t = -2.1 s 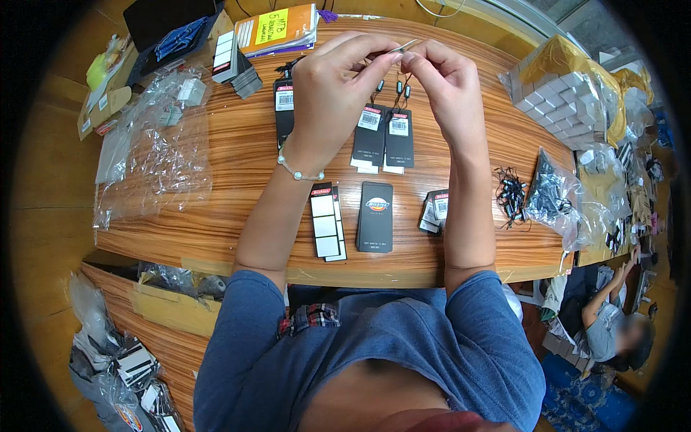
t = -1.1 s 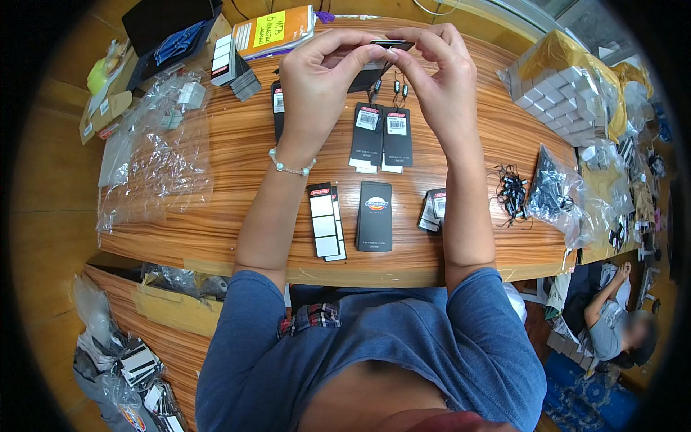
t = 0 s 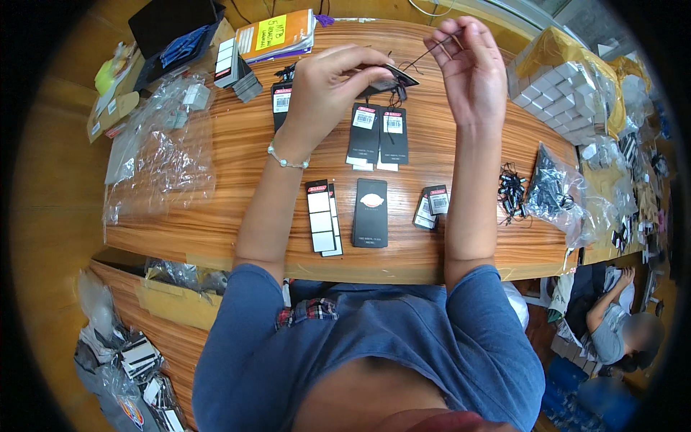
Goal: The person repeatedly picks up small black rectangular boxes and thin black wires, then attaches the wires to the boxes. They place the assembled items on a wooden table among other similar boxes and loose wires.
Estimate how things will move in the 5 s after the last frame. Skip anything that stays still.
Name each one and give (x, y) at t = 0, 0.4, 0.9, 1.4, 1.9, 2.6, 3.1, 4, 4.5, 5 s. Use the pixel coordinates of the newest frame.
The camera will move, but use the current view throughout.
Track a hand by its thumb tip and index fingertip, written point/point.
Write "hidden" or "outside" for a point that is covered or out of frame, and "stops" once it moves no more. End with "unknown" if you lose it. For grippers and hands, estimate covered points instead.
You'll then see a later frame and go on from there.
black hang tag with barcode label: (391, 80) (380, 127) (381, 132) (337, 157) (362, 139) (400, 114) (395, 101) (392, 78) (393, 89) (393, 100)
black string with plastic seal: (417, 59) (392, 84) (374, 109) (330, 154) (354, 119) (390, 72) (423, 54) (382, 46) (381, 42) (382, 48)
long white grid label: (320, 216) (320, 216) (321, 218) (305, 145) (326, 143) (398, 35) (407, 45) hidden hidden hidden
left hand: (384, 72)/(388, 59) (356, 105)/(359, 85) (320, 202)/(309, 175) (293, 113)/(284, 104) (315, 101)/(308, 88) (375, 57)/(381, 44) (370, 57)/(376, 49) (383, 52)/(380, 40) (374, 45)/(377, 33) (373, 47)/(377, 37)
right hand: (472, 30)/(458, 20) (430, 26)/(422, 13) (408, 34)/(405, 16) (318, 101)/(320, 86) (331, 86)/(330, 74) (403, 33)/(390, 30) (488, 33)/(478, 31) (474, 27)/(459, 17) (404, 43)/(406, 31) (396, 48)/(403, 38)

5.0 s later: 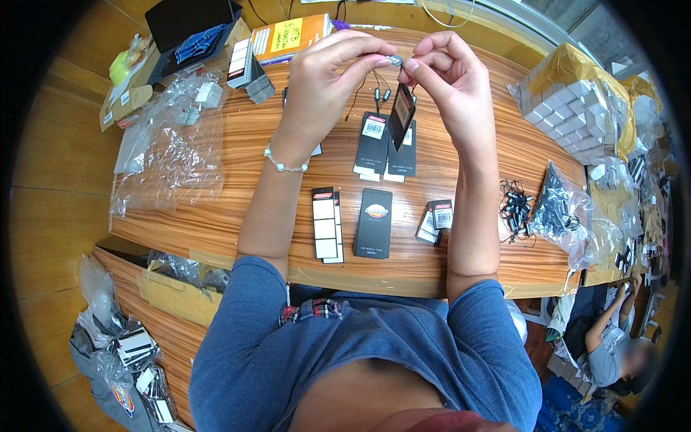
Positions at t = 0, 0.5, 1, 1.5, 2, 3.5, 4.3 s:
black hang tag with barcode label: (402, 114) (388, 124) (379, 116) (377, 129) (393, 96) (403, 147) (403, 147)
black string with plastic seal: (393, 60) (390, 63) (391, 67) (396, 64) (425, 36) (411, 96) (410, 99)
long white grid label: hidden hidden hidden hidden (377, 135) (395, 177) (395, 177)
left hand: (384, 59)/(389, 48) (375, 60)/(385, 49) (376, 63)/(384, 55) (382, 60)/(391, 51) (406, 73)/(401, 53) (344, 217)/(333, 181) (376, 225)/(374, 184)
right hand: (408, 61)/(414, 50) (405, 67)/(406, 61) (402, 66)/(403, 64) (400, 66)/(390, 51) (432, 45)/(424, 34) (384, 37)/(384, 41) (443, 216)/(448, 196)

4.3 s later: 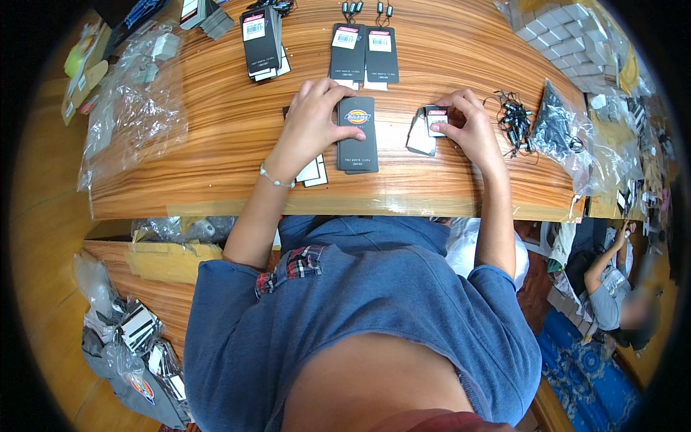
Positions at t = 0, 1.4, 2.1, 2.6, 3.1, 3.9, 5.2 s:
black logo hang tag: (357, 134) (384, 126) (437, 66) (370, 37) outside outside outside
small barcode tag: (437, 121) (390, 114) (441, 59) (364, 25) outside outside outside
black string with plastic seal: hidden (518, 108) outside outside outside (404, 59) outside
left hand: (360, 139)/(352, 95) (373, 109)/(369, 94) (437, 55)/(441, 44) (380, 24)/(381, 18) outside outside outside
right hand: (435, 126)/(439, 105) (522, 101)/(523, 95) outside outside outside outside outside

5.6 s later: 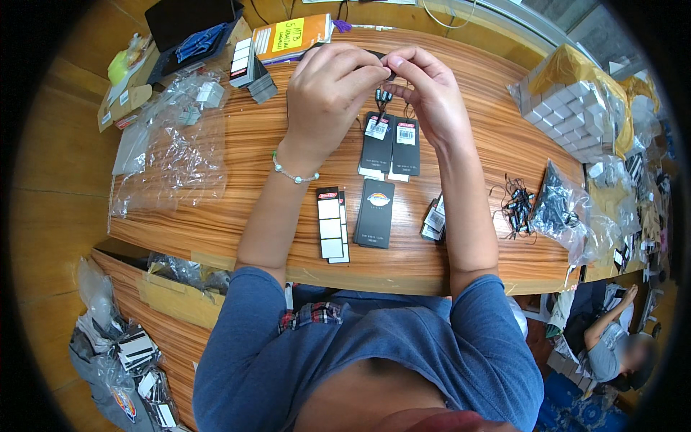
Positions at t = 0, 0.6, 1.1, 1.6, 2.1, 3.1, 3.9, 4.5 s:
black logo hang tag: (378, 60) (448, 114) (432, 121) (425, 117) (417, 113) (383, 111) (431, 123) (391, 121)
black string with plastic seal: (380, 99) (445, 111) (465, 84) (409, 103) (395, 95) (396, 88) (414, 95) (387, 63)
long white grid label: (329, 222) (329, 222) (330, 222) (384, 95) (382, 94) (405, 70) (391, 91) hidden
left hand: (377, 74)/(380, 68) (363, 137)/(361, 113) (327, 216)/(320, 182) (375, 73)/(366, 58) (391, 74)/(386, 61) (387, 78)/(394, 66) (414, 101)/(408, 90) (388, 68)/(391, 56)
right hand: (400, 56)/(387, 56) (489, 38)/(475, 34) (485, 39)/(483, 28) (406, 68)/(413, 51) (410, 62)/(416, 46) (430, 46)/(420, 46) (501, 43)/(496, 40) (414, 72)/(418, 55)

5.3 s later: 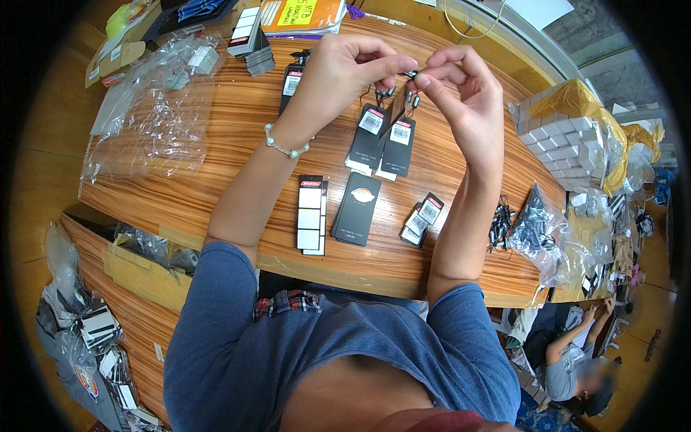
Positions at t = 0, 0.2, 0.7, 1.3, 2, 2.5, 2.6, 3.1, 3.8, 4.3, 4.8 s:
black logo hang tag: (394, 112) (382, 110) (361, 122) (400, 127) (399, 146) stops
small barcode tag: hidden (384, 108) (394, 107) (402, 106) (397, 128) stops
black string with plastic seal: (410, 73) (412, 83) (414, 63) (457, 73) (411, 93) (407, 96) (407, 96) (407, 96) (407, 96) hidden hidden
long white grid label: hidden hidden (360, 125) (362, 148) (381, 171) (387, 175) (387, 175) hidden hidden hidden hidden
black logo hang tag: (356, 208) (356, 208) (356, 208) (356, 208) (356, 208) (356, 208) (356, 208) (362, 205) (412, 190) (469, 174) (459, 158)
small barcode tag: hidden hidden (431, 210) (431, 210) (431, 210) (431, 210) (431, 210) (433, 210) (421, 179) (481, 167) (469, 150)
left hand: (406, 65)/(407, 65) (411, 73)/(410, 76) (399, 47)/(398, 37) (405, 95)/(414, 79) (396, 123)/(393, 100) (351, 204)/(350, 170) (354, 214)/(355, 171) (361, 208)/(365, 169) (411, 175)/(419, 148) (469, 155)/(487, 131) (460, 140)/(479, 117)
right hand: (422, 78)/(430, 64) (420, 86)/(425, 69) (405, 72)/(399, 65) (456, 45)/(449, 48) (421, 38)/(415, 38) (423, 47)/(421, 50) (435, 58)/(431, 59) (432, 211)/(444, 196) (494, 220)/(496, 214) (518, 211)/(518, 210) (508, 208)/(509, 205)

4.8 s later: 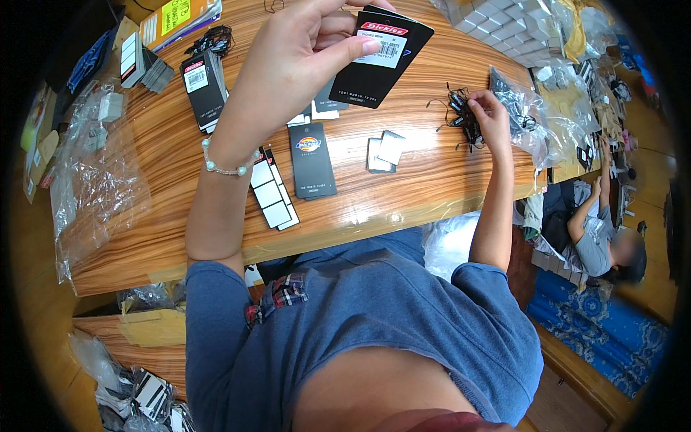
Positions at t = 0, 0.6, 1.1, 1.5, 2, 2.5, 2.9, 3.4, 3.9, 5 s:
black logo hang tag: (378, 59) (390, 63) (358, 59) (378, 86) outside (300, 8) (301, 14) (306, 14) outside (370, 67)
small barcode tag: (380, 44) (388, 55) (361, 46) (385, 77) outside outside outside outside hidden hidden
black string with plastic seal: (469, 105) (470, 89) (391, 28) (409, 49) (347, 34) (325, 25) (324, 27) (318, 24) (310, 21) (371, 19)
left hand: (374, 42)/(384, 10) (384, 56)/(397, 38) (363, 49)/(368, 38) (387, 72)/(391, 60) outside outside outside (310, 2)/outside (293, 0)/outside (265, 173)/(244, 149)
right hand: (472, 100)/(472, 97) (469, 65)/(465, 60) (462, 15)/outside (494, 6)/outside outside outside outside outside outside outside

